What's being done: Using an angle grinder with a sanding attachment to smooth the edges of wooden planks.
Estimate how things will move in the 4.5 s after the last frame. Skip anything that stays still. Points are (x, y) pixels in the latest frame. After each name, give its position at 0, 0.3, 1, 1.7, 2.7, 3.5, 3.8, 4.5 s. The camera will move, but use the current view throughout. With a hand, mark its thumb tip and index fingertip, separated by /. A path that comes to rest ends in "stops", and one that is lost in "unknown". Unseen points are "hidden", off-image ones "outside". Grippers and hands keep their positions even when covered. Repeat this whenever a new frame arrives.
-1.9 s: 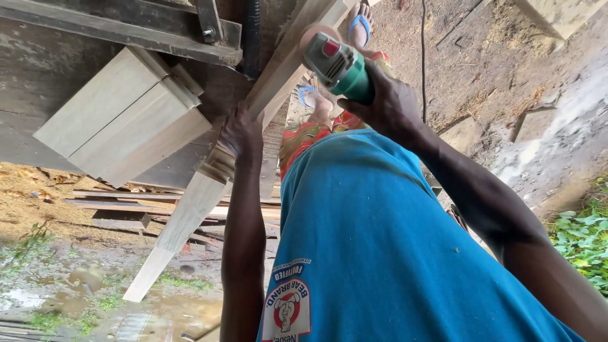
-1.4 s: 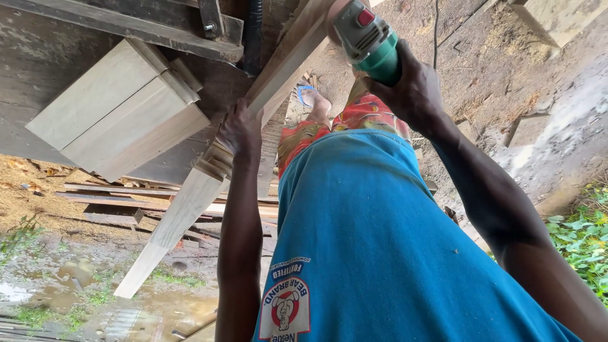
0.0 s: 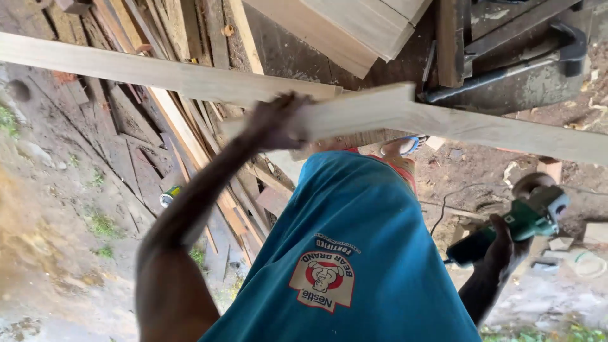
green angle grinder: (518, 223) (503, 204) (488, 205) (491, 211) (508, 240) (472, 183) (451, 171) (455, 174)
short tapered wooden plank: (323, 116) (244, 107) (246, 99) stops
short tapered wooden plank: (410, 8) (410, 8) (410, 8) (410, 8) (464, 102) (429, 120) (412, 118) (409, 119)
left hand: (306, 145)/(310, 95) (243, 126)/(250, 84) (242, 122)/(247, 80) (288, 9)/outside (441, 115)/(425, 100) (390, 118)/(400, 112) (388, 112)/(397, 110) (392, 118)/(405, 108)
right hand: (487, 204)/(512, 206) (478, 194)/(500, 194) (464, 203)/(484, 197) (465, 211)/(481, 207) (490, 233)/(500, 237) (452, 194)/(470, 191) (435, 183)/(459, 174) (441, 182)/(470, 173)

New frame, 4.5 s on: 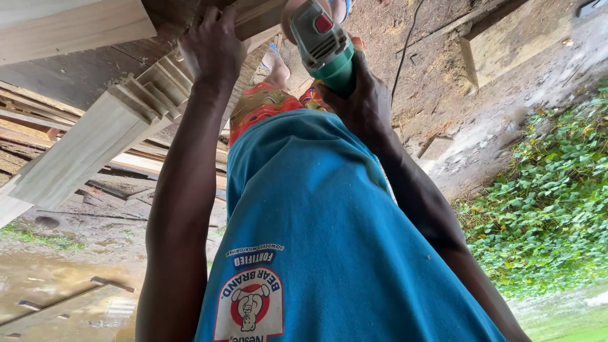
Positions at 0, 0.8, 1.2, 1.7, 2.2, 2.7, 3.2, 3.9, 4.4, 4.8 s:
green angle grinder: (330, 62) (372, 46) (398, 40) (443, 28) (334, 56) (362, 45) (411, 31) (482, 20) (404, 52) (341, 53)
short tapered wooden plank: (261, 15) (274, 14) (275, 13) (277, 13) (280, 6) outside (297, 1) outside (309, 6) (306, 10)
left hand: (234, 38)/(232, 16) (222, 38)/(229, 16) (225, 39)/(230, 17) (248, 41)/(230, 17) (246, 41)/(228, 20) (246, 42)/(231, 22) (242, 40)/(230, 20) (254, 39)/(230, 17) (265, 48)/(224, 8) (240, 38)/(228, 19)
right hand: (318, 87)/(348, 45) (352, 74)/(377, 49) (373, 64)/(400, 34) (412, 43)/(438, 27) (324, 88)/(347, 56) (347, 75)/(377, 43) (385, 57)/(415, 31) (452, 31)/(476, 22) (373, 75)/(403, 60) (331, 88)/(353, 52)

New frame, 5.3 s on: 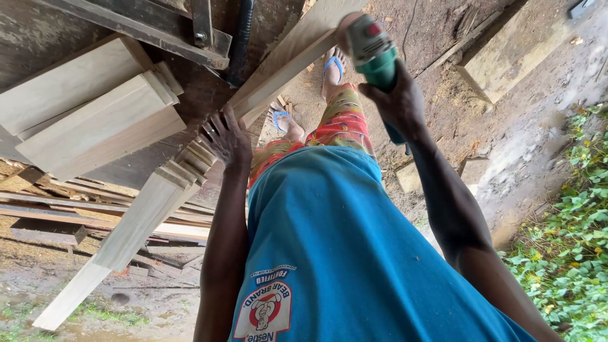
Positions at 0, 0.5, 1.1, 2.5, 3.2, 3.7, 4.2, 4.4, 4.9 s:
green angle grinder: (377, 64) (417, 93) (377, 116) (316, 108) (345, 86) (383, 68) (300, 121) (314, 110) (346, 87)
short tapered wooden plank: (282, 79) (277, 72) (271, 82) (261, 98) (267, 91) (270, 91) (274, 87) (275, 86) (270, 89)
left hand: (239, 118)/(227, 107) (254, 144)/(232, 102) (242, 127)/(242, 106) (231, 123)/(230, 109) (224, 121)/(230, 112) (229, 120)/(231, 110) (225, 113)/(230, 112) (239, 119)/(232, 119) (247, 122)/(231, 114)
right hand: (359, 88)/(379, 74) (394, 102)/(412, 99) (355, 133)/(374, 120) (309, 130)/(323, 104) (332, 108)/(348, 81) (362, 86)/(380, 71) (299, 144)/(310, 105) (313, 136)/(323, 102) (335, 110)/(354, 82)

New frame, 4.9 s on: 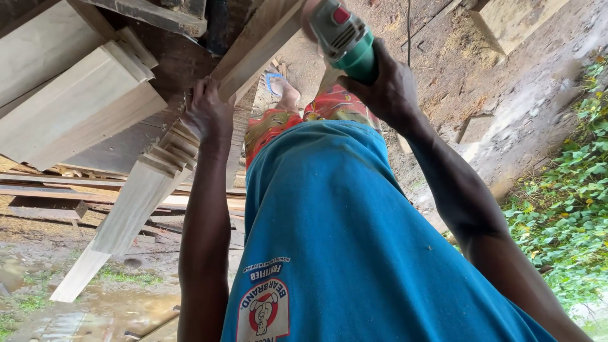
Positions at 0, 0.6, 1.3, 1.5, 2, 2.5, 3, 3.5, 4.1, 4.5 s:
green angle grinder: (351, 52) (433, 23) (447, 88) (464, 89) (406, 92) (312, 93) (302, 89) (325, 75) (359, 50) (398, 36)
short tapered wooden plank: (261, 52) (270, 48) (258, 74) (257, 24) (270, 51) stops
left hand: (238, 94)/(219, 86) (249, 99)/(205, 70) (298, 73)/(291, 83) (286, 78)/(274, 84) (263, 79)/(250, 70) (231, 87)/(219, 91) (230, 96)/(217, 87) (219, 96)/(218, 87) (228, 96)/(218, 86) (229, 94)/(217, 84)
right hand: (339, 81)/(361, 45) (404, 43)/(426, 25) (419, 97)/(437, 92) (430, 96)/(444, 98) (378, 111)/(398, 98) (310, 123)/(326, 96) (301, 118)/(313, 78) (318, 103)/(336, 71) (343, 81)/(365, 48) (372, 57)/(393, 33)

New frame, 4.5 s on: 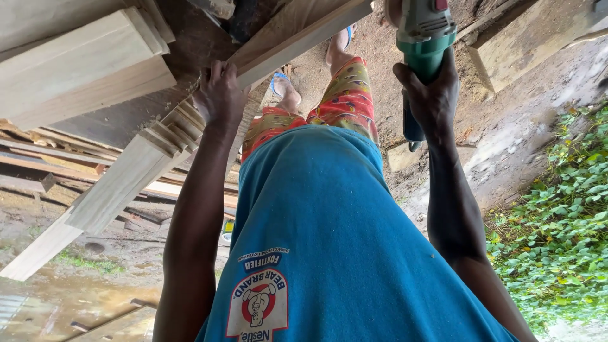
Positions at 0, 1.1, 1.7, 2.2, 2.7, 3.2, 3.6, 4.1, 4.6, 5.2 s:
green angle grinder: (424, 52) (338, 83) (372, 65) (400, 53) (452, 86) (421, 97) (392, 95) (307, 93) (317, 89) (338, 78)
short tapered wooden plank: (289, 49) (286, 50) (284, 51) (287, 48) (293, 40) (291, 36) (286, 41) (277, 49) stops
left hand: (242, 82)/(233, 70) (249, 86)/(232, 67) (248, 85)/(232, 69) (251, 87)/(232, 72) (260, 74)/(249, 52) (259, 100)/(238, 47) (247, 83)/(251, 59) (238, 79)/(235, 60) (227, 73)/(232, 65) (237, 76)/(230, 60)
right hand: (397, 68)/(418, 48) (327, 111)/(351, 71) (354, 93)/(378, 66) (380, 77)/(401, 58) (426, 97)/(446, 79) (400, 107)/(413, 98) (369, 114)/(387, 93) (305, 120)/(322, 82) (311, 116)/(330, 79) (328, 105)/(348, 83)

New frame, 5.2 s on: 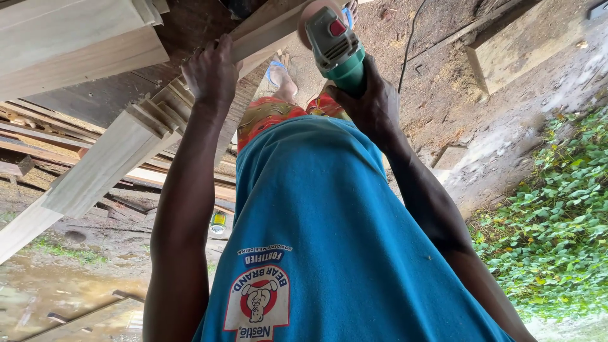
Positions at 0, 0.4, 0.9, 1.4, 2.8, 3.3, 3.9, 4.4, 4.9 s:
green angle grinder: (341, 61) (360, 55) (388, 45) (432, 37) (381, 43) (447, 37) (455, 133) (429, 94) (396, 80)
short tapered wooden plank: (275, 30) (277, 30) (280, 29) (280, 29) (288, 26) (292, 23) (326, 48) (116, 155) (106, 168)
left hand: (233, 57)/(226, 38) (241, 63)/(225, 39) (242, 63)/(226, 38) (243, 62)/(226, 34) (242, 64)/(225, 42) (243, 61)/(227, 40) (339, 33)/(341, 20) (148, 159)/(100, 134) (143, 163)/(94, 136)
right hand: (329, 90)/(351, 67) (342, 83)/(367, 56) (365, 70)/(391, 57) (405, 53)/(426, 39) (361, 74)/(387, 54) (419, 54)/(438, 40) (401, 75)/(420, 52) (397, 84)/(416, 62) (377, 88)/(396, 67)

